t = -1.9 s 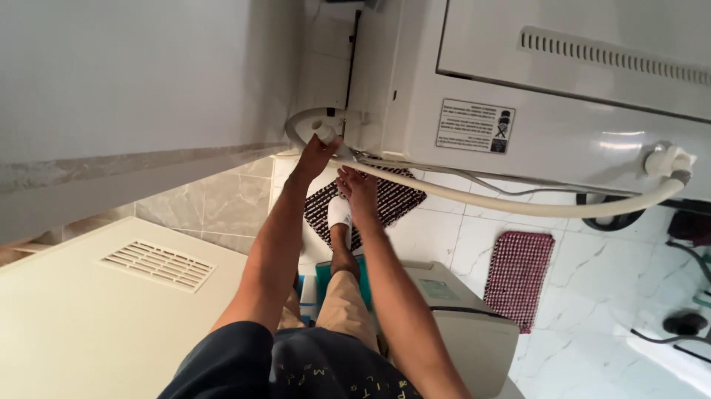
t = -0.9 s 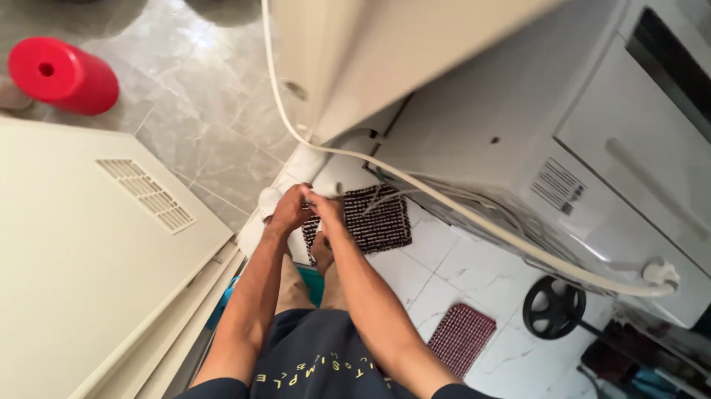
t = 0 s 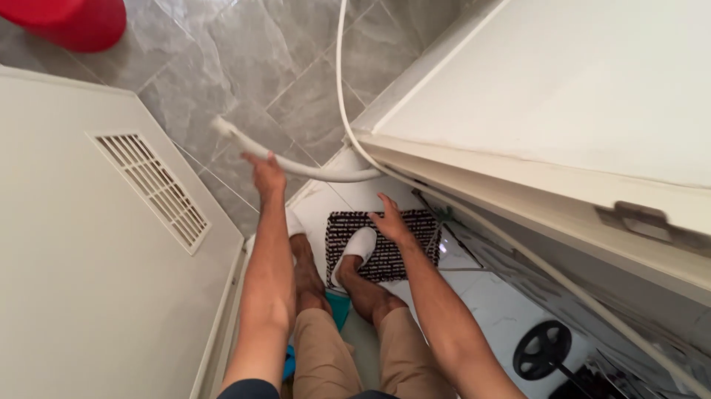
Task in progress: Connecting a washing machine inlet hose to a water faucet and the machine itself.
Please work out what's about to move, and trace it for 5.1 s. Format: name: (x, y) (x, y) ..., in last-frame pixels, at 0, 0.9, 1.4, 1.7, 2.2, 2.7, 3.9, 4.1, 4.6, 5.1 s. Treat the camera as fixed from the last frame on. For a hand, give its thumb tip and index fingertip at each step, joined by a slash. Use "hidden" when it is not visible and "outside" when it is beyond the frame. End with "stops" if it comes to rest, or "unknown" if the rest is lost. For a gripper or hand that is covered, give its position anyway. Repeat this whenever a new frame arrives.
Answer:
grey corrugated drain hose: (298, 168) (328, 179) (328, 179) (328, 179) (328, 179) (328, 179) (328, 179) (328, 179) (275, 124) (275, 111)
white top-loading washing machine: (578, 283) (578, 283) (612, 229) (561, 216) (535, 234) (536, 247) (500, 206) stops
left hand: (272, 152)/(238, 153) (620, 349)/(623, 304) outside outside outside outside (273, 206)/(280, 203) (265, 194)/(273, 187) (275, 186)/(276, 181) (251, 228)/(255, 219)
right hand: (371, 213)/(380, 192) (617, 352)/(614, 327) outside outside outside outside (327, 200)/(324, 192) (327, 185)/(319, 171) (316, 143)/(322, 121) (294, 189)/(290, 167)

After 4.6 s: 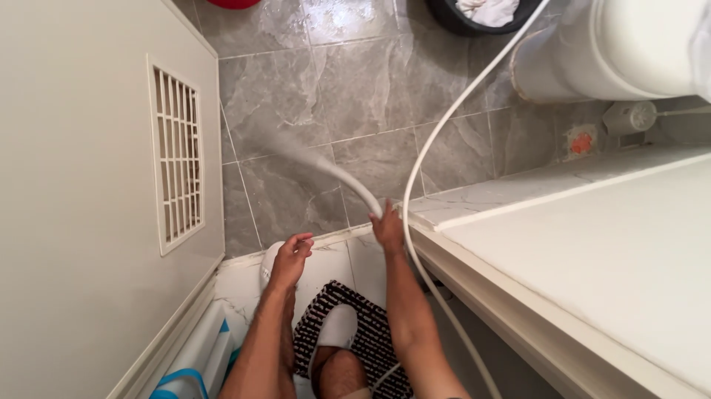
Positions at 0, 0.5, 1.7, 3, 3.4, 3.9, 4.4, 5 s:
grey corrugated drain hose: (342, 175) (360, 167) (360, 167) (360, 167) (360, 167) (360, 167) (360, 167) hidden
white garment with black trim: (702, 50) (702, 50) (702, 50) (702, 50) (694, 38) outside outside outside
left hand: (310, 242)/(313, 235) (276, 298)/(284, 284) unknown
right hand: (370, 216)/(387, 198) (346, 269)/(355, 240) outside outside outside outside outside outside

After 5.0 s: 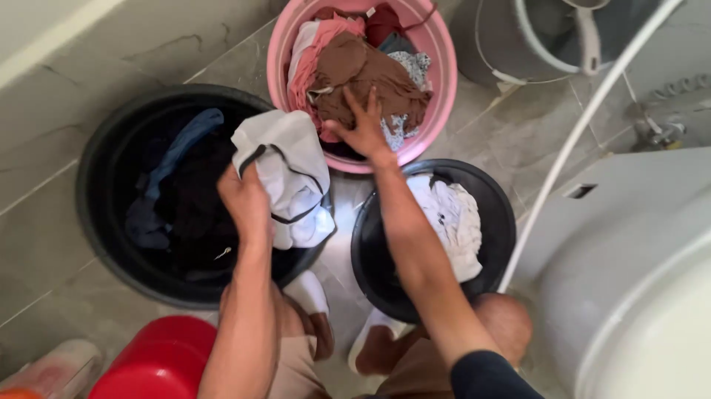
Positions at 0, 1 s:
white garment with black trim: (286, 177) (272, 122)
brown garment: (367, 80) (392, 67)
left hand: (252, 156)/(260, 148) (256, 106)/(252, 83)
right hand: (328, 121)/(346, 85) (391, 115)/(392, 76)

